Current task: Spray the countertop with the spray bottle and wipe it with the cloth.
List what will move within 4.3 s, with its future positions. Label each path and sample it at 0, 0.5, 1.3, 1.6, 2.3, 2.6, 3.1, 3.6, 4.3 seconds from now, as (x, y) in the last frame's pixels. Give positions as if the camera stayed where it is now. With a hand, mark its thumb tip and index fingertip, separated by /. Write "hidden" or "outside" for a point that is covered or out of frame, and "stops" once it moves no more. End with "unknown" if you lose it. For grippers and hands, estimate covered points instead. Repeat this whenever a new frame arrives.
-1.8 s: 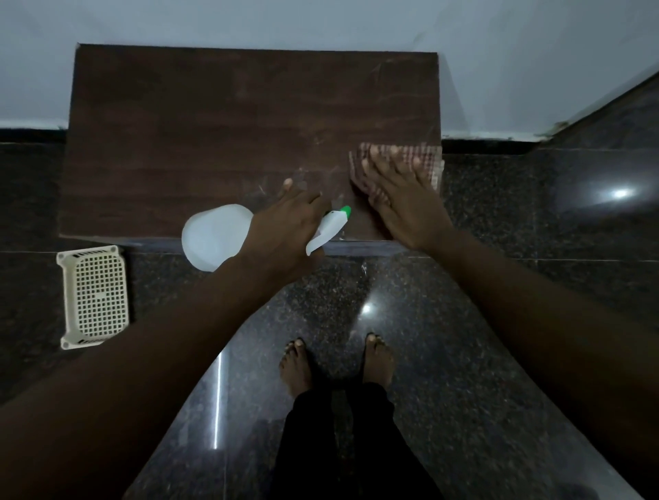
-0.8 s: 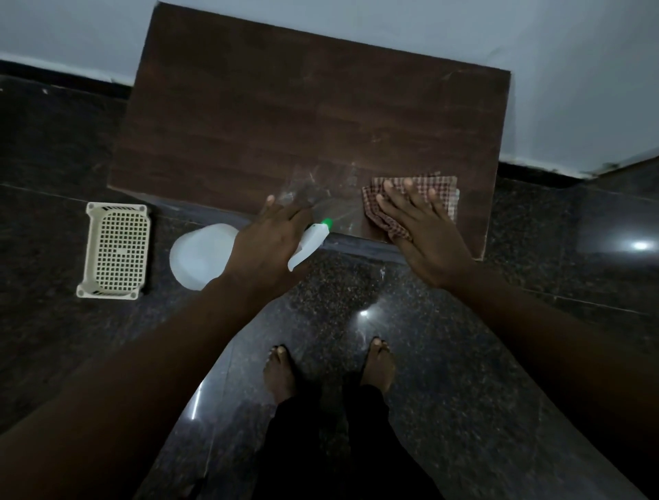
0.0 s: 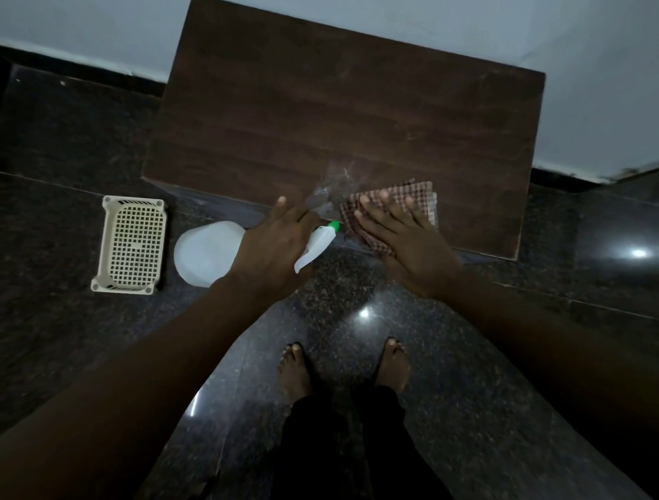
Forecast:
white spray bottle with green nozzle: (227, 250) (217, 252) (200, 254) (186, 261) (180, 262) (185, 250) (223, 226) (265, 202) (304, 157)
red checkered cloth: (389, 213) (373, 219) (394, 166) (393, 165) (363, 164) (339, 196) (387, 198) (441, 174) (441, 169)
left hand: (305, 263)/(313, 229) (291, 260)/(299, 230) (278, 260)/(282, 226) (266, 267)/(269, 230) (261, 255)/(260, 236) (264, 244)/(268, 223) (300, 230)/(305, 205) (342, 218)/(347, 186) (390, 169)/(386, 143)
right hand: (380, 251)/(362, 213) (365, 259)/(343, 221) (370, 192)/(366, 157) (369, 191)/(367, 156) (340, 189)/(334, 154) (327, 230)/(312, 194) (371, 232)/(361, 193) (412, 198)/(409, 163) (425, 203)/(410, 169)

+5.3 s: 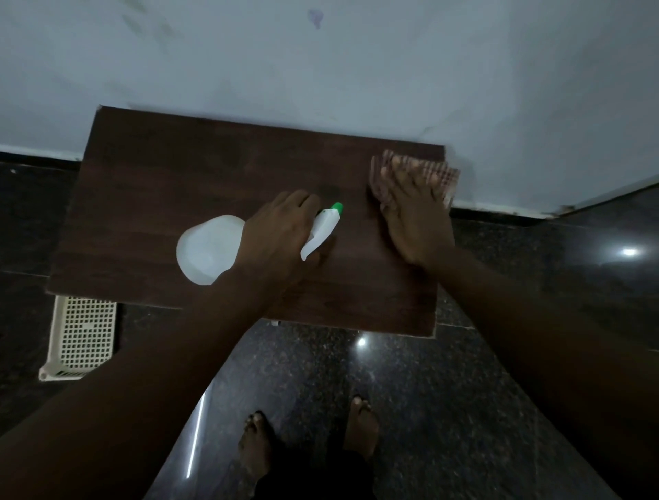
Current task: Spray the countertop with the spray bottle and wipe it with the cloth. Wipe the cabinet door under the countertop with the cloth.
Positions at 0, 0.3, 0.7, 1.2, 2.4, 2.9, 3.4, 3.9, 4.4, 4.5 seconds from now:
white spray bottle with green nozzle: (228, 245) (237, 259) (210, 299) (89, 379) outside (2, 407) outside outside stops
red checkered cloth: (414, 182) (388, 272) (359, 292) (267, 296) (148, 353) (145, 346) (141, 341) (84, 315) (79, 305) (63, 301)
left hand: (323, 250)/(313, 216) (333, 271)/(326, 231) (309, 300)/(308, 262) (184, 356)/(191, 335) (24, 400)/(42, 382) (65, 375)/(73, 359) (54, 367)/(59, 359) (48, 371)/(52, 358) (37, 367)/(50, 352) (40, 367)/(49, 351)
right hand: (385, 204)/(385, 174) (377, 305)/(364, 270) (338, 323)/(329, 284) (240, 333)/(235, 295) (161, 336)/(147, 334) (152, 337)/(143, 329) (146, 333)/(141, 323) (88, 324)/(105, 295) (96, 315)/(105, 295) (80, 317)/(91, 297)

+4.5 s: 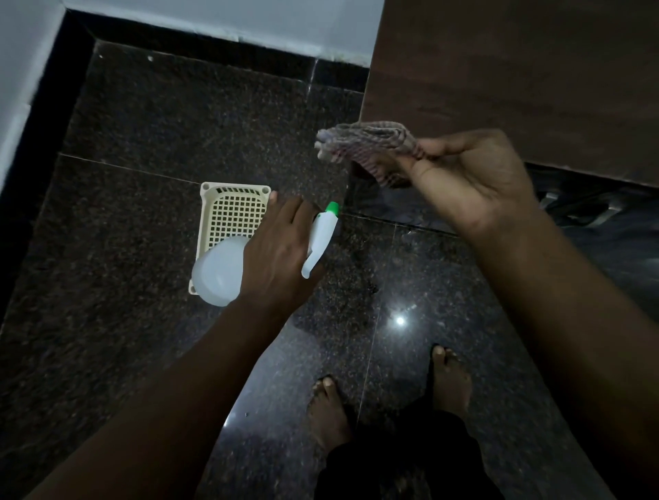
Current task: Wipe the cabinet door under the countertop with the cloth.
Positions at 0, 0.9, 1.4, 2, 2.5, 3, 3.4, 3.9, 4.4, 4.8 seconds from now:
white spray bottle with green nozzle: (233, 267) (241, 255) (269, 247) (289, 242) (300, 237) (282, 243) (284, 236) (289, 235) (302, 234) (308, 229)
red checkered cloth: (369, 146) (384, 169) (435, 172) (458, 216) (517, 221) (460, 178) (458, 189) (421, 171) (487, 178) (499, 187)
left hand: (309, 241)/(310, 225) (320, 225)/(321, 210) (348, 220)/(349, 206) (370, 221)/(368, 204) (384, 221)/(382, 206) (355, 223)/(359, 206) (350, 220)/(362, 206) (353, 218)/(374, 198) (378, 219)/(379, 204) (386, 216)/(384, 204)
right hand: (410, 163)/(396, 149) (422, 181)/(408, 164) (482, 187)/(463, 154) (463, 244)/(450, 224) (496, 245)/(511, 214) (433, 181)/(438, 184) (448, 195)/(445, 187) (416, 180)/(413, 174) (477, 185)/(473, 187) (490, 195)/(484, 189)

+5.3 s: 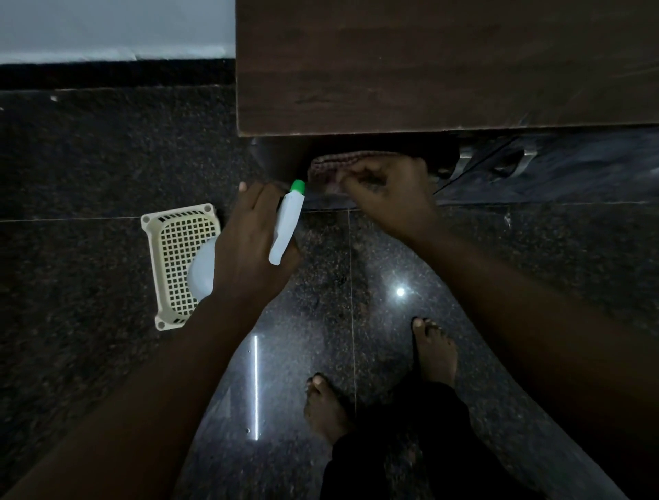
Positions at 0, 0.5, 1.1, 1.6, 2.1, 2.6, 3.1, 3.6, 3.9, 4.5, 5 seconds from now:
white spray bottle with green nozzle: (208, 266) (187, 279) (205, 287) (231, 303) (222, 306) (218, 305) (214, 291) (206, 296) (211, 300) (216, 298) (223, 300)
red checkered cloth: (345, 170) (370, 175) (362, 187) (362, 189) (301, 201) (306, 207) (314, 202) (313, 205) (297, 208) (310, 210) (332, 210)
left hand: (278, 228)/(285, 209) (255, 238)/(264, 215) (262, 248)/(263, 238) (282, 271)/(280, 261) (269, 268)/(272, 261) (264, 268)/(265, 260) (265, 262)/(269, 249) (257, 264)/(256, 251) (260, 268)/(259, 257) (263, 270)/(263, 256) (269, 274)/(267, 256)
right hand: (340, 175)/(341, 172) (386, 167)/(382, 185) (378, 179)/(374, 194) (374, 176)/(372, 195) (306, 196)/(301, 199) (300, 191)/(313, 211) (319, 198)/(325, 208) (318, 199)/(326, 206) (296, 201)/(305, 209) (309, 206)/(322, 211) (333, 208)/(343, 208)

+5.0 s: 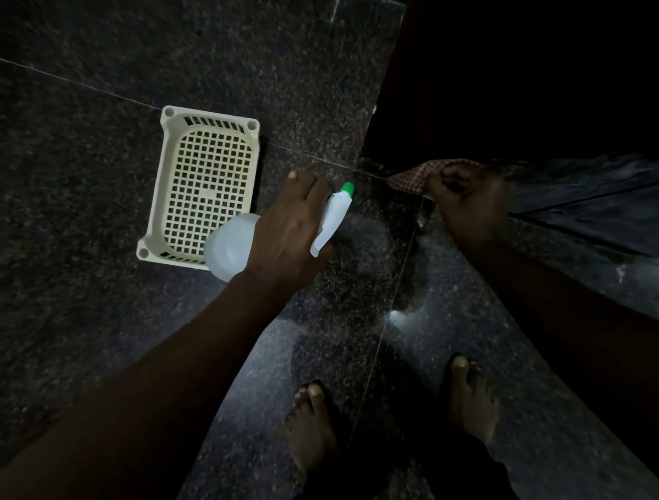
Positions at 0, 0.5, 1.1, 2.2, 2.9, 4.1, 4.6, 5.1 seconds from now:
white spray bottle with green nozzle: (240, 245) (253, 262) (247, 256) (282, 239) (335, 223) (345, 225) (371, 222) (401, 214)
red checkered cloth: (425, 176) (428, 177) (401, 184) (432, 179) (488, 192) (497, 168) (515, 199) (528, 207)
left hand: (315, 231)/(321, 206) (330, 236)/(324, 227) (320, 234)/(319, 220) (359, 230)/(368, 200) (422, 216)/(425, 192) (447, 213)/(435, 191) (467, 218)/(461, 196) (486, 225)/(499, 197)
right hand: (431, 172)/(437, 179) (432, 173)/(435, 178) (408, 174)/(416, 195) (440, 175)/(438, 184) (501, 188)/(497, 194) (518, 169)/(512, 182) (535, 198)/(529, 207) (536, 202)/(526, 206)

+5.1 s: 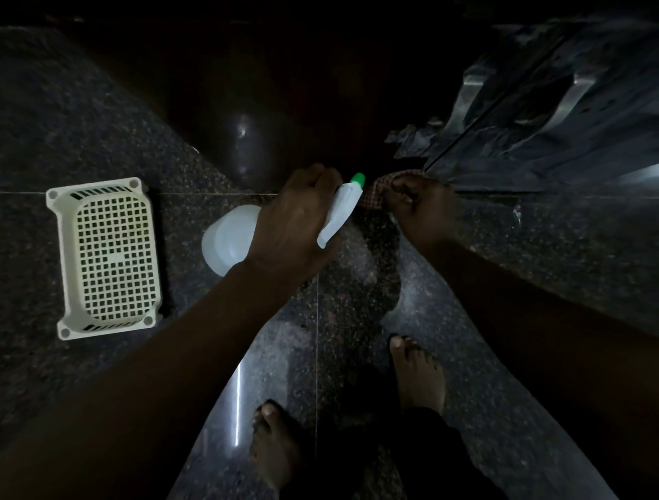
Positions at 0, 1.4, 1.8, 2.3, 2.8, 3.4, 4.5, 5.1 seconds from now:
white spray bottle with green nozzle: (241, 237) (235, 247) (223, 245) (217, 241) (250, 232) (279, 223) (257, 238) (250, 232)
red checkered cloth: (387, 188) (372, 157) (374, 157) (376, 158) (421, 161) (441, 169) (481, 122) (514, 82)
left hand: (325, 223)/(329, 194) (335, 230)/(332, 211) (322, 238)/(323, 209) (318, 230)/(324, 210) (354, 216)/(352, 204) (399, 203)/(399, 194) (400, 205)/(396, 187) (400, 203)/(391, 189)
right hand: (387, 182)/(390, 185) (404, 159)/(409, 153) (402, 162)/(399, 146) (409, 161)/(407, 147) (446, 148)/(442, 150) (454, 166)/(445, 160) (495, 120)/(486, 120) (551, 67)/(541, 78)

